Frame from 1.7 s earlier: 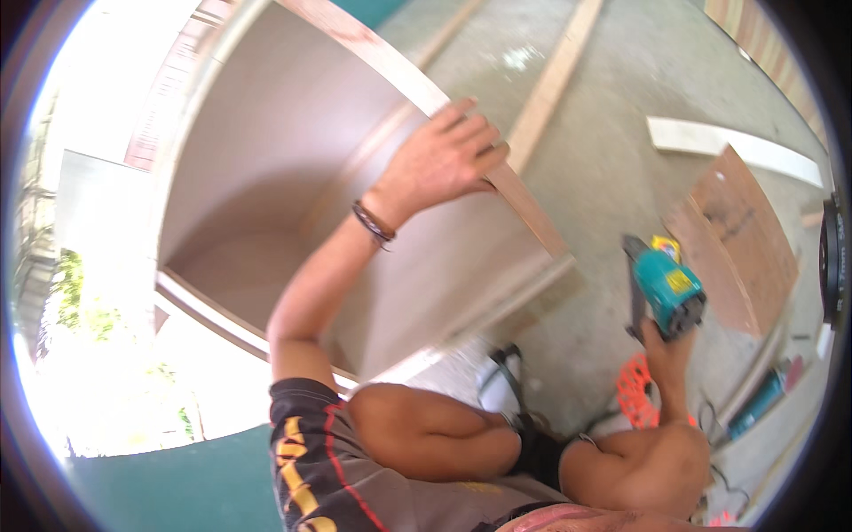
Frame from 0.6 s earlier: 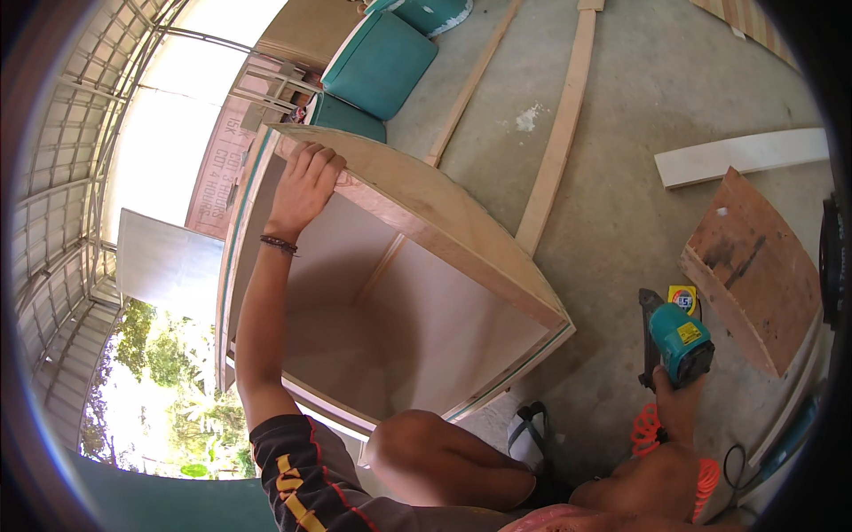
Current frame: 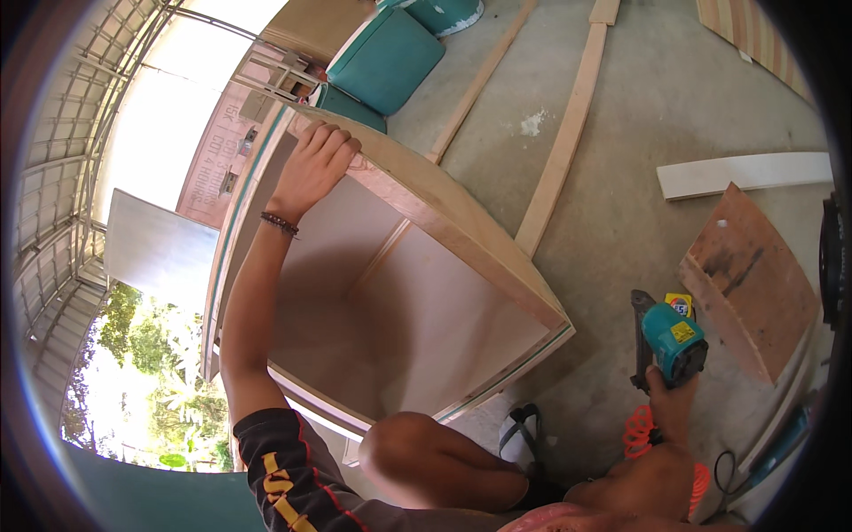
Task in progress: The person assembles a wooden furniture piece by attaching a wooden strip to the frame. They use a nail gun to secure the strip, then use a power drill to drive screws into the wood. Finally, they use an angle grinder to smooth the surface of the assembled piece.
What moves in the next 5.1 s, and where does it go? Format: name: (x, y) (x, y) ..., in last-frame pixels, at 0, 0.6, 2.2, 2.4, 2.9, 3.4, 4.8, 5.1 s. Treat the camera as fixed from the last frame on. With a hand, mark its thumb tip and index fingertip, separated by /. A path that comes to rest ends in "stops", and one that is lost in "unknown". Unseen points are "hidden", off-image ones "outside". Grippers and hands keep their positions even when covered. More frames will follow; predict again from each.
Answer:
teal pneumatic nail gun: (670, 342) (664, 346) (676, 330) (670, 264) (307, 95) (303, 115) (347, 123) (381, 149)
orange coiled air hose: (639, 432) (636, 433) (645, 438) (652, 429) (503, 408) (489, 390) (511, 384) (505, 402)
left hand: (344, 160)/(355, 143) (344, 159)/(355, 142) (352, 159)/(361, 139) (367, 166)/(370, 146) (440, 204)/(422, 168) (439, 198)/(424, 164) (460, 239)/(453, 203) (482, 235)/(482, 215)
right hand: (652, 372)/(673, 353) (646, 375)/(665, 353) (660, 363)/(673, 349) (660, 317)/(669, 293) (309, 115)/(346, 108) (290, 121)/(320, 115) (335, 136)/(360, 131) (386, 178)/(409, 174)

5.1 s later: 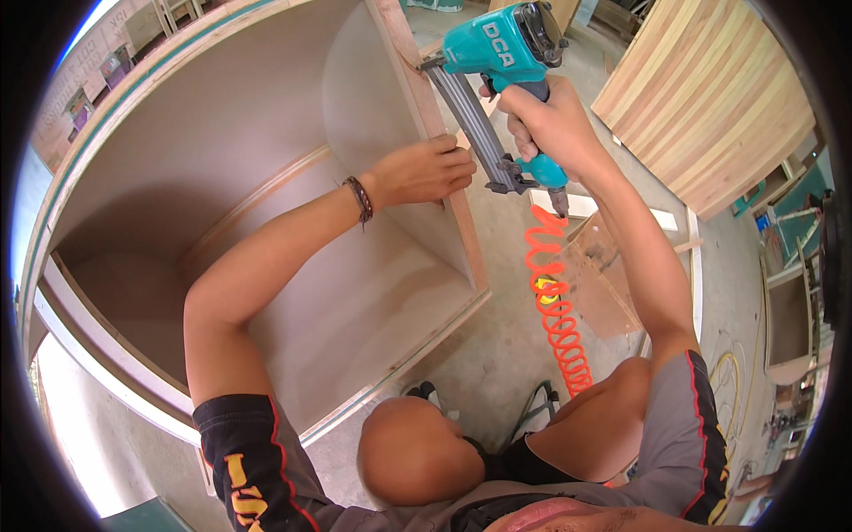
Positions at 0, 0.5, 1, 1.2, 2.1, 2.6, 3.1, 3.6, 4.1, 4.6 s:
teal pneumatic nail gun: (503, 73) (509, 86) (504, 85) (516, 104) (526, 180) (526, 187) (528, 249) (527, 252) (515, 260) (550, 325)
orange coiled air hose: (555, 306) (549, 288) (553, 289) (562, 300) (547, 320) (551, 322) (544, 354) (547, 353) (550, 354) (636, 393)
left hand: (443, 190)/(457, 171) (445, 185)/(453, 177) (446, 182)/(452, 174) (440, 201)/(454, 191) (417, 147)/(439, 128) (423, 149)/(436, 131) (437, 205)/(446, 166) (441, 204)/(446, 168) (437, 197)/(451, 164) (456, 254)/(462, 222)
right hand: (501, 94)/(492, 104) (506, 105)/(495, 109) (503, 107)/(514, 132) (513, 130)/(515, 148) (524, 210)/(514, 200) (527, 221)/(515, 203) (520, 283)/(522, 262) (522, 283)/(522, 267) (521, 286)/(524, 268) (560, 348)/(559, 325)

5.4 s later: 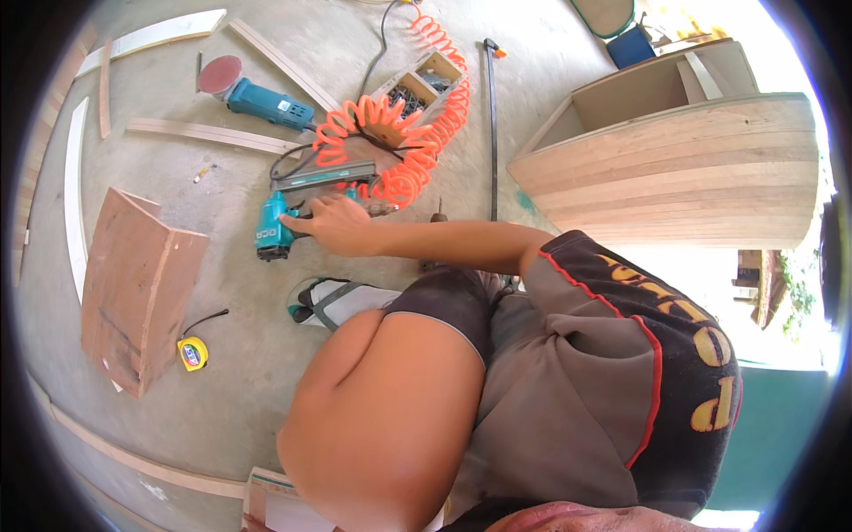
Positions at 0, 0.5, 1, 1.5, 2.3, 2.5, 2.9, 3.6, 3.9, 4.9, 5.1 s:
left hand: (242, 512)/outside (250, 511)/(246, 527) (325, 498)/(306, 499) (342, 512)/(322, 509) outside/(335, 528) (354, 529)/(344, 524) (342, 527)/(333, 523) (330, 527)/(326, 516) (333, 530)/(335, 517) (322, 527)/(327, 521) (321, 524)/(325, 518)
right hand: (317, 231)/(282, 222) (302, 251)/(275, 231) (292, 298)/(267, 278) (292, 295)/(271, 279) (276, 294)/(257, 280) (278, 288)/(260, 277) (265, 250)/(258, 238) (431, 94)/(433, 94) (427, 96)/(431, 93) (417, 88)/(416, 90) (413, 92)/(410, 91)

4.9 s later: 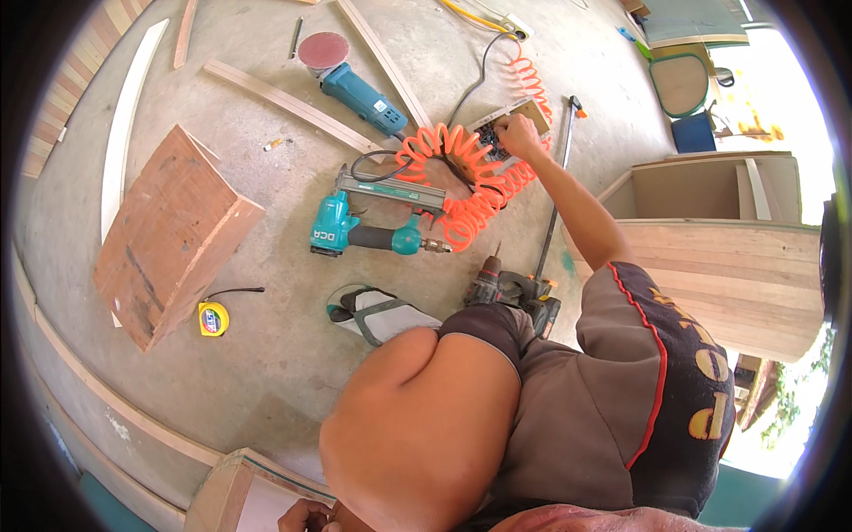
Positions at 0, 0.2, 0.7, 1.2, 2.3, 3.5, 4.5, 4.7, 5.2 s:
left hand: (336, 526)/(330, 519) (336, 523)/(328, 517) (333, 521)/(326, 513) (329, 520)/(324, 512) (334, 524)/(325, 495) (337, 524)/(332, 516) stops
right hand: (499, 130)/(497, 131) (494, 133)/(491, 131) (492, 137)/(489, 135) (490, 136)/(490, 131) (494, 140)/(492, 139) (479, 149)/(480, 144) (482, 140)/(481, 140) stops

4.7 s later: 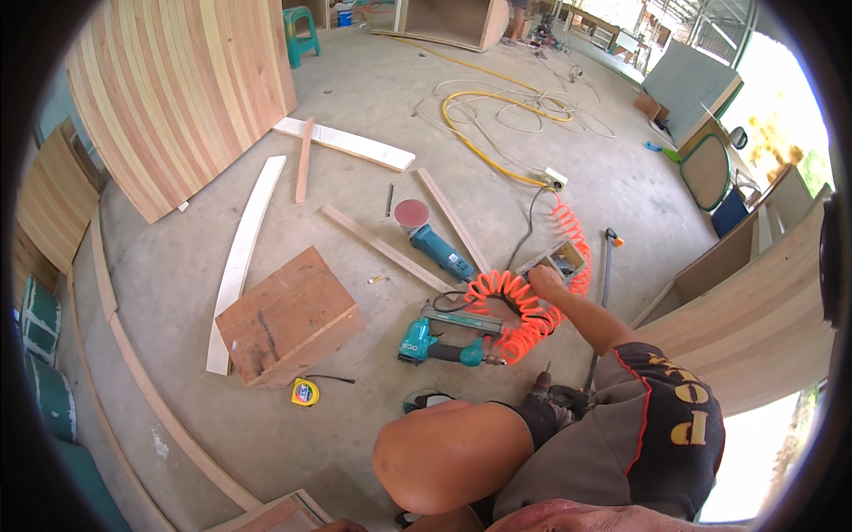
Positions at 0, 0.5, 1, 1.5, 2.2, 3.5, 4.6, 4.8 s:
small metal screw: hidden hidden hidden hidden (401, 308) (340, 415) stops
right hand: (535, 280)/(537, 282) (534, 281)/(535, 281) (542, 268)/(544, 265) (533, 231)/(537, 228) (409, 308)/(409, 302) (406, 319)/(407, 311) (561, 425)/(559, 394) (557, 417)/(556, 389)

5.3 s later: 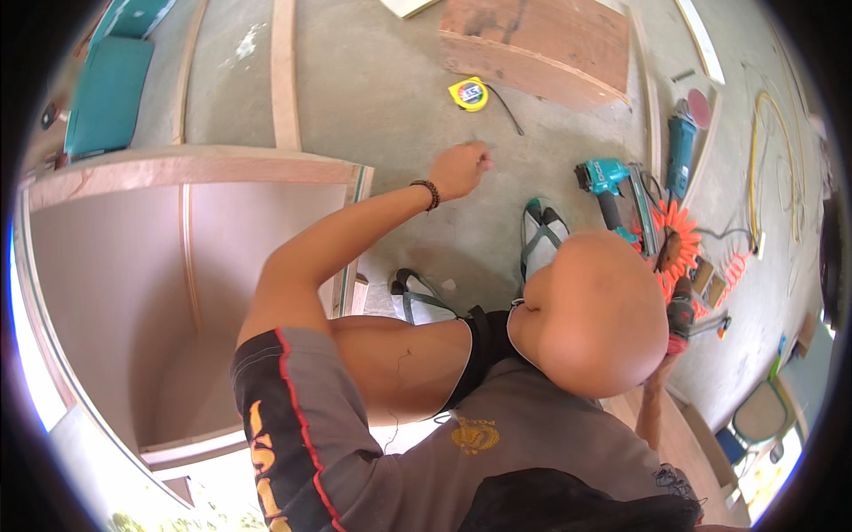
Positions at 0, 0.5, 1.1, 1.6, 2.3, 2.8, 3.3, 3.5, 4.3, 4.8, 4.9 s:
gray and red cordless drill: (679, 317) (446, 209) (297, 257) (274, 276) (280, 269) (276, 260) (265, 258) (260, 256) (254, 251) (245, 242) (237, 235)
small metal screw: (487, 162) (350, 183) (345, 187) (335, 184) (334, 177) (331, 180) stops
left hand: (486, 164)/(481, 162) (358, 180)/(370, 162) (343, 177)/(360, 166) (351, 168)/(374, 158) (356, 163)/(378, 149) (352, 162)/(369, 149) (354, 163)/(369, 151) (353, 163)/(368, 151) (351, 164)/(368, 152) (326, 190)/(330, 184) (312, 182)/(304, 179)
right hand: (645, 335)/(654, 327) (524, 205)/(504, 144) (477, 219)/(437, 165) (471, 212)/(430, 161) (466, 206)/(424, 155) (465, 202)/(424, 159) (461, 203)/(422, 161) (462, 205)/(423, 161) (454, 203)/(416, 161) (436, 199)/(414, 161) (440, 196)/(420, 159)

